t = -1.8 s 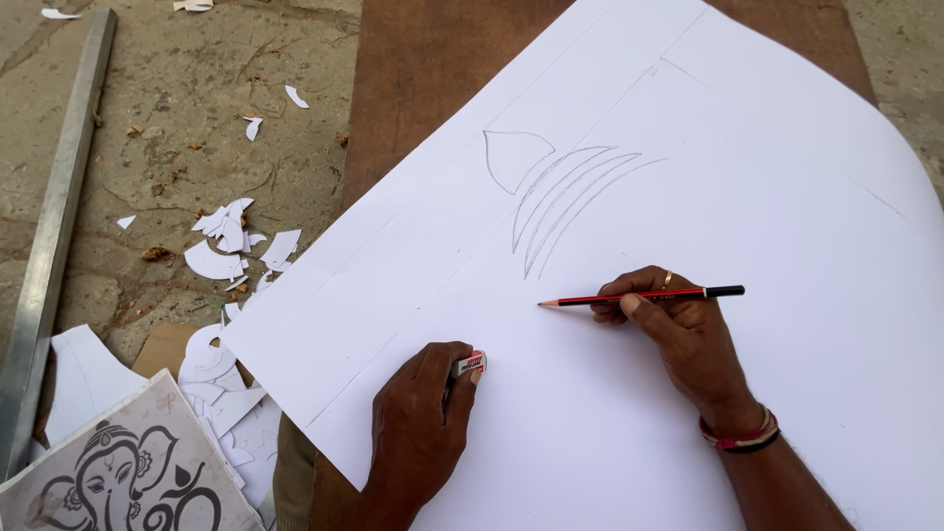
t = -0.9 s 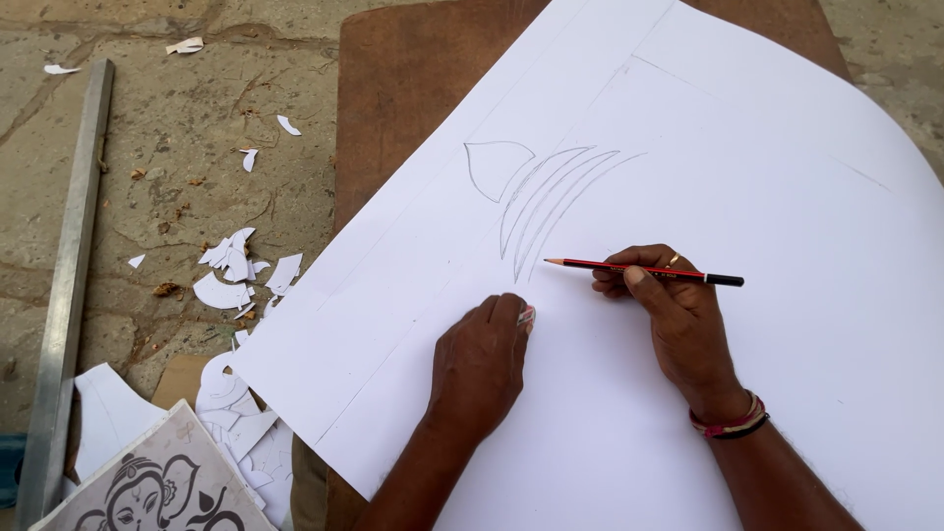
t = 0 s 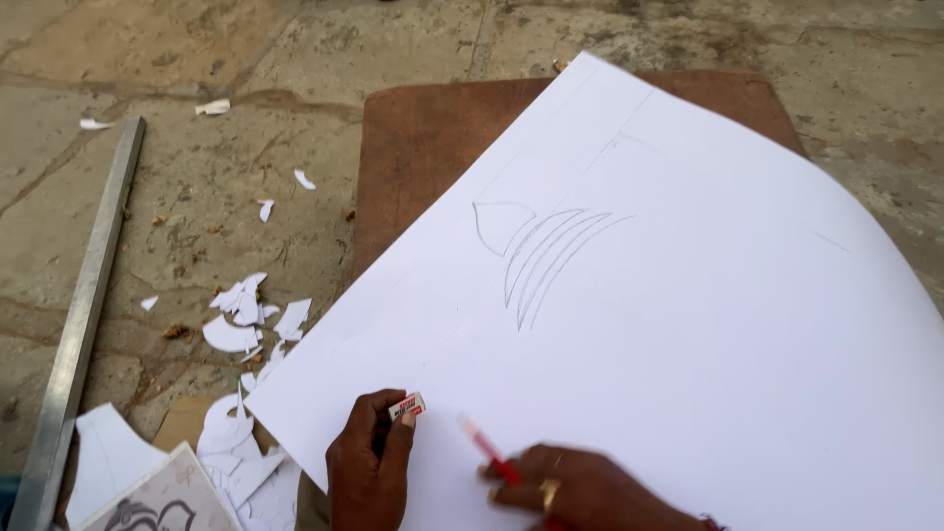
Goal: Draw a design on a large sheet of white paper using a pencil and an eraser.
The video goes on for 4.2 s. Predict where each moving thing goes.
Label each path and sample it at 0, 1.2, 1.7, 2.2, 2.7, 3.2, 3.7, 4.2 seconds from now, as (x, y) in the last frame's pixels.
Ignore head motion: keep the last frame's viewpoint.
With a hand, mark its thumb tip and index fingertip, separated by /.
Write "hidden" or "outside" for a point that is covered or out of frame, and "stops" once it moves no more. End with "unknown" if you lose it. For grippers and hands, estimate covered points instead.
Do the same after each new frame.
red and black pencil: (516, 481) (605, 336) (606, 330) (606, 324) (609, 318) (627, 313) stops
eraser in red and white sleeve: (407, 406) (415, 418) (417, 421) (418, 421) (416, 423) (510, 324) (518, 321) (518, 329)
left hand: (407, 412)/(402, 400) (417, 425)/(413, 413) (417, 427)/(412, 415) (416, 428)/(413, 417) (418, 430)/(412, 417) (510, 328)/(503, 315) (518, 324)/(512, 315) (517, 332)/(510, 328)
right hand: (537, 470)/(513, 443) (589, 339)/(576, 337) (588, 334)/(575, 334) (589, 327)/(577, 329) (592, 319)/(581, 321) (613, 308)/(599, 305) (619, 307)/(604, 304) (620, 306)/(605, 304)

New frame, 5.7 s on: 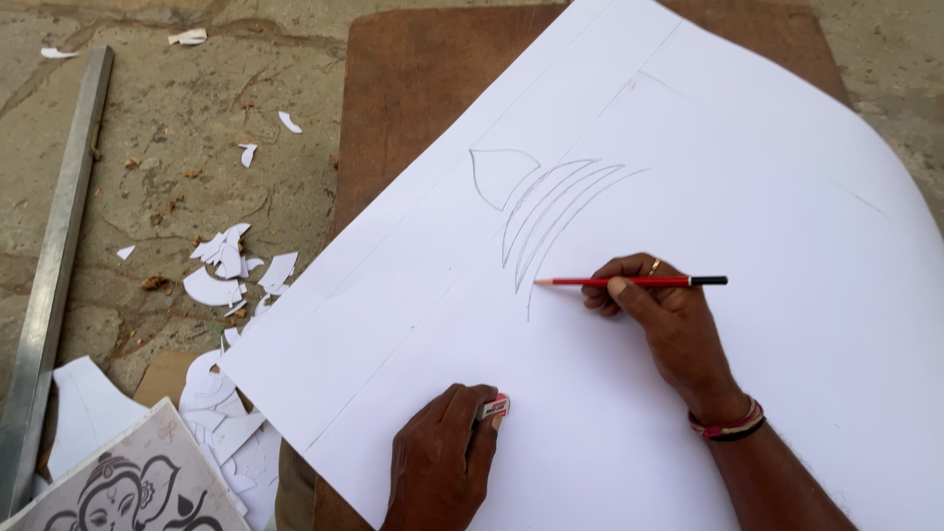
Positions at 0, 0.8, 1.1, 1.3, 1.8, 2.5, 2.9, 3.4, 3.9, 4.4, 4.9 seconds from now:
red and black pencil: (631, 282) (663, 243) (669, 232) (691, 217) (703, 210) (729, 204) (734, 206) (733, 209) (723, 213) (699, 224) (651, 252)
eraser in red and white sleeve: (494, 407) (491, 417) (488, 414) (483, 415) (480, 411) (476, 412) (497, 410) (499, 410) (498, 408) (494, 405) (522, 393)
left hand: (493, 413)/(488, 396) (489, 420)/(486, 398) (485, 419)/(483, 394) (482, 415)/(480, 395) (481, 412)/(475, 390) (477, 412)/(471, 390) (495, 415)/(494, 394) (496, 415)/(492, 392) (494, 415)/(491, 389) (492, 410)/(487, 396) (524, 403)/(518, 392)
right hand: (614, 281)/(599, 281) (645, 240)/(630, 238) (657, 228)/(642, 225) (677, 209)/(664, 207) (690, 202)/(678, 198) (719, 195)/(705, 193) (722, 196)/(712, 193) (721, 199)/(709, 197) (708, 206)/(697, 204) (680, 220)/(667, 220) unknown

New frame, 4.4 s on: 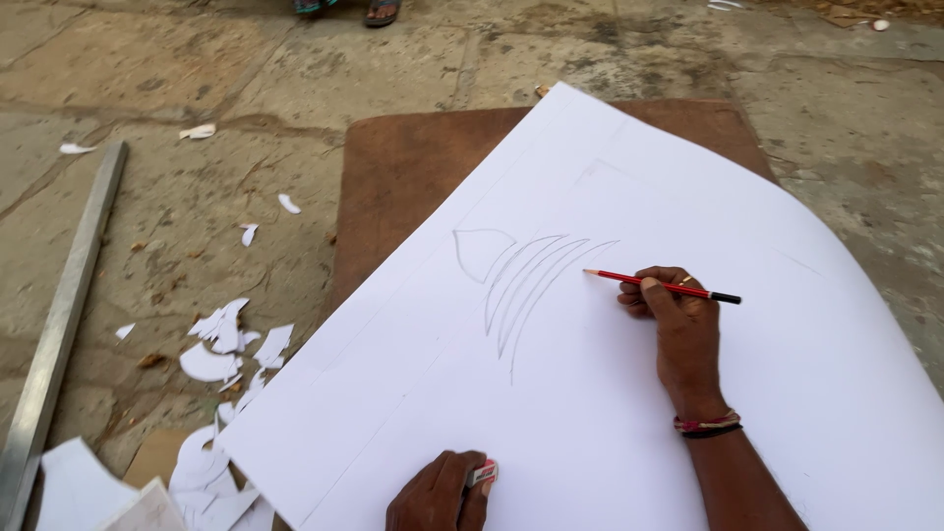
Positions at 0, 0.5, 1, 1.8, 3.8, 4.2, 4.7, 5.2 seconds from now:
red and black pencil: (662, 285) (621, 312) (581, 340) (599, 350) hidden (604, 345) (602, 343) (600, 352)
eraser in red and white sleeve: (482, 472) (508, 458) (496, 453) (475, 460) (512, 457) (474, 461) stops
left hand: (480, 477)/(475, 462) (510, 468)/(504, 457) (498, 464)/(492, 451) (475, 467)/(472, 449) (508, 469)/(505, 448) (474, 466)/(472, 451) stops

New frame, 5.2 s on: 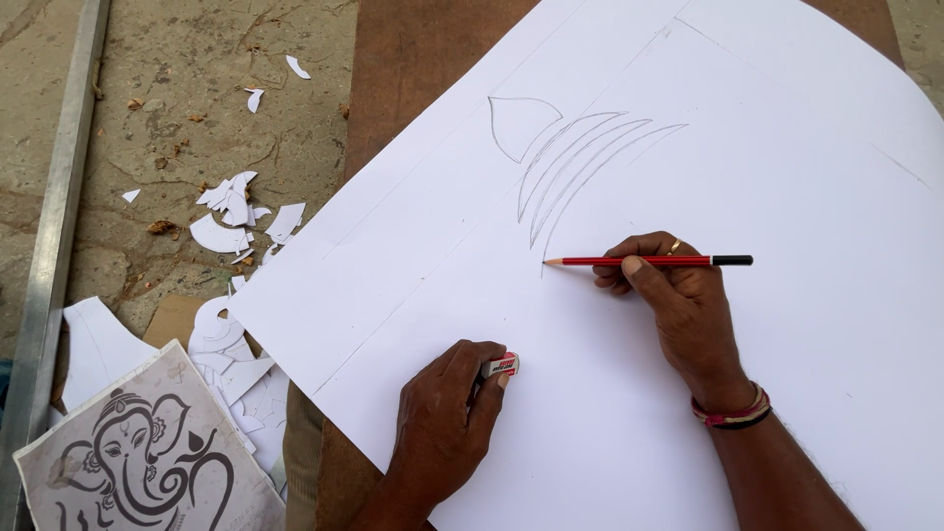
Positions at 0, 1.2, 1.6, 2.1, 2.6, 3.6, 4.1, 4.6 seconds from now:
red and black pencil: (649, 261) (673, 248) (678, 242) (709, 217) (737, 191) (791, 167) (788, 167) (764, 169)
eraser in red and white sleeve: (500, 366) (505, 375) (504, 377) (506, 383) (500, 386) hidden hidden (493, 383)
right hand: (631, 257)/(615, 257) (657, 242)/(638, 242) (658, 243)/(636, 244) (695, 211)/(675, 211) (723, 182)/(706, 180) (778, 158)/(760, 155) (776, 159)/(758, 154) (753, 160)/(731, 158)

